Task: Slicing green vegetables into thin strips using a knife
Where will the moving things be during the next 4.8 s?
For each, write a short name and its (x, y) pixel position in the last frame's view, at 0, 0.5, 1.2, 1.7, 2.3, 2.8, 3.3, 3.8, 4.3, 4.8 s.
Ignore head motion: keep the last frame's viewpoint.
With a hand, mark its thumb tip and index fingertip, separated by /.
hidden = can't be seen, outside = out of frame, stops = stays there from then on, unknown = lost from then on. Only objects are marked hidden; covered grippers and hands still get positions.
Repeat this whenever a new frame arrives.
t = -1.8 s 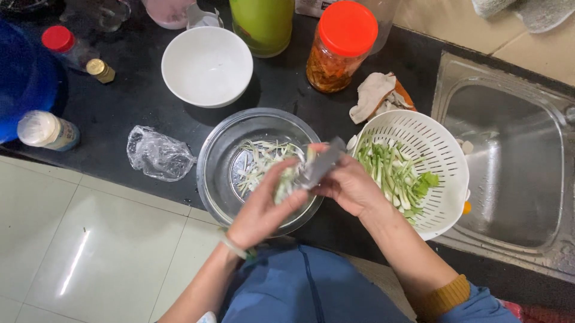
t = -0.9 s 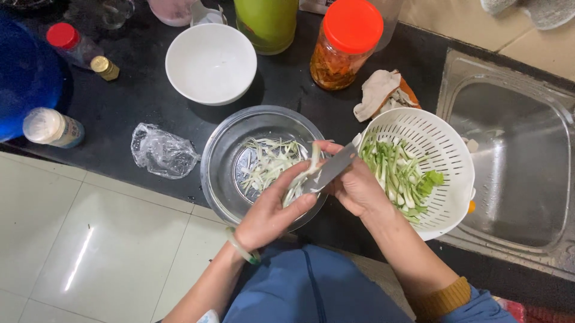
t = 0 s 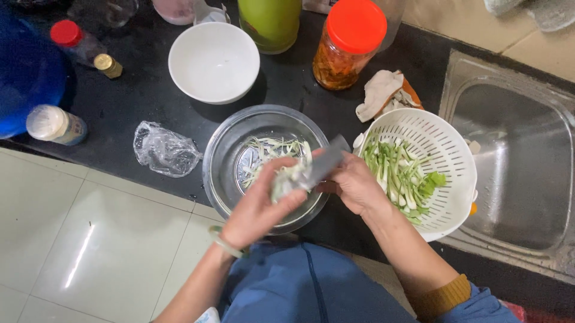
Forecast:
wooden-handled knife: (306, 179) (310, 176) (307, 180) (309, 186) (276, 168) (256, 176) (278, 169) (338, 177) (327, 183) (320, 177)
pale spring onion stalk: (306, 158) (307, 157) (309, 159) (309, 166) (305, 184) hidden hidden hidden hidden hidden
short white spring onion stalk: hidden hidden hidden hidden hidden hidden (391, 183) (374, 172) (334, 163) (347, 163)
left hand: (300, 194)/(291, 162) (311, 192)/(299, 161) (309, 195)/(302, 166) (309, 201)/(304, 165) (278, 180)/(278, 156) (264, 169)/(254, 149) (285, 177)/(267, 150) (335, 189)/(340, 163) (323, 188)/(331, 159) (318, 173)/(338, 154)
right hand: (319, 167)/(313, 158) (321, 164)/(317, 159) (320, 168)/(314, 161) (322, 168)/(317, 164) (310, 185)/(309, 181) (378, 167)/(377, 163) (390, 182)/(392, 181) (390, 170)/(380, 162) (348, 172)/(341, 170) (407, 173)/(405, 167)

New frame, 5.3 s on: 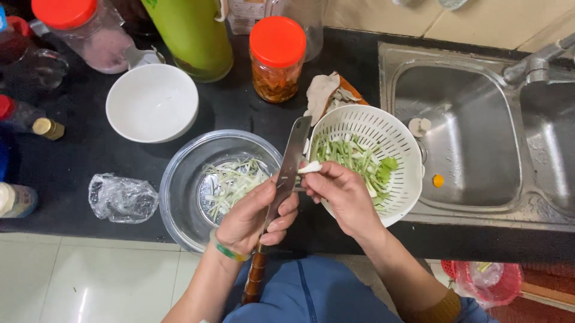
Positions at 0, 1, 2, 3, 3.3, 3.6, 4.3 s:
wooden-handled knife: (281, 188) (267, 202) (277, 187) (254, 198) (260, 195) (261, 193) (260, 199)
short white spring onion stalk: (310, 168) (270, 189) (270, 182) (262, 175) (265, 177) (264, 181) (264, 174)
left hand: (269, 184)/(300, 171) (263, 214)/(270, 175) (273, 205)/(275, 167) (252, 217)/(254, 187) (259, 213)/(254, 184) (262, 206)/(253, 185) (266, 215)/(257, 181)
right hand: (312, 180)/(303, 173) (282, 190)/(280, 180) (327, 180)/(322, 179) (270, 172)/(264, 175) (278, 177)/(269, 175) (276, 180)/(271, 179) (275, 174)/(269, 171)

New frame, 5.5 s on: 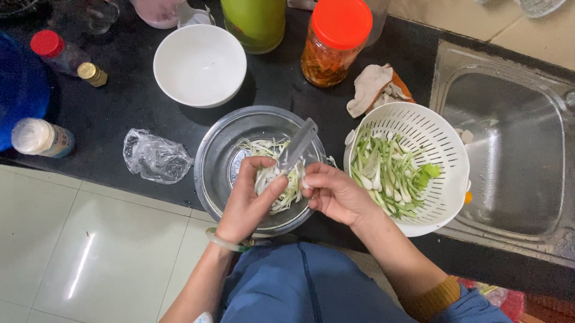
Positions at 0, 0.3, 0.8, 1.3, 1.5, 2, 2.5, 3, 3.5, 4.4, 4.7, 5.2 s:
wooden-handled knife: (283, 167) (310, 185) (304, 185) (281, 172) (257, 163) (277, 168) (315, 175) (321, 183) (309, 181) (303, 185) (294, 176) (300, 183)
short white spring onion stalk: (303, 178) (302, 161) (300, 170) (291, 186) hidden hidden hidden hidden hidden hidden hidden hidden
green and white spring onion stalk: hidden hidden hidden hidden hidden hidden (391, 165) (335, 148) (315, 148) (306, 160) (302, 193) (301, 161)
left hand: (285, 182)/(275, 165) (306, 203)/(298, 165) (303, 202)/(297, 173) (279, 187)/(272, 164) (257, 172)/(247, 152) (279, 177)/(268, 154) (312, 194)/(304, 159) (322, 202)/(318, 164) (312, 199)/(304, 164) (302, 203)/(296, 169) (295, 191)/(290, 159) (299, 198)/(294, 164)
right hand: (313, 178)/(310, 172) (315, 165)/(309, 159) (314, 174)/(306, 170) (300, 185)/(296, 182) (300, 196)/(302, 174) (369, 186)/(373, 182) (384, 163)/(377, 160) (337, 158)/(331, 150) (326, 156)/(323, 151) (318, 172)/(315, 164) (310, 193)/(305, 188) (310, 176)/(304, 170)

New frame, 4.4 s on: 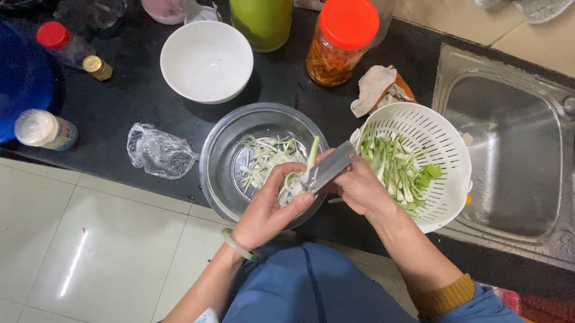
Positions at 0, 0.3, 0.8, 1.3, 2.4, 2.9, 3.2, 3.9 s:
wooden-handled knife: (310, 181) (301, 172) (307, 179) (312, 179) (313, 184) stops
green and white spring onion stalk: (312, 157) (307, 190) (307, 158) (307, 164) (310, 156) (308, 168) (309, 170) (310, 173)
left hand: (309, 198)/(302, 166) (302, 187)/(297, 156) (306, 194)/(301, 161) (308, 195)/(298, 173) (313, 201)/(305, 163) (311, 206)/(300, 180) stops
right hand: (323, 169)/(320, 162) (316, 190)/(310, 185) (316, 173)/(309, 167) (318, 179)/(312, 169) (319, 164)/(315, 163) (321, 178)/(314, 173) (316, 182)/(313, 174) (316, 188)/(310, 178)

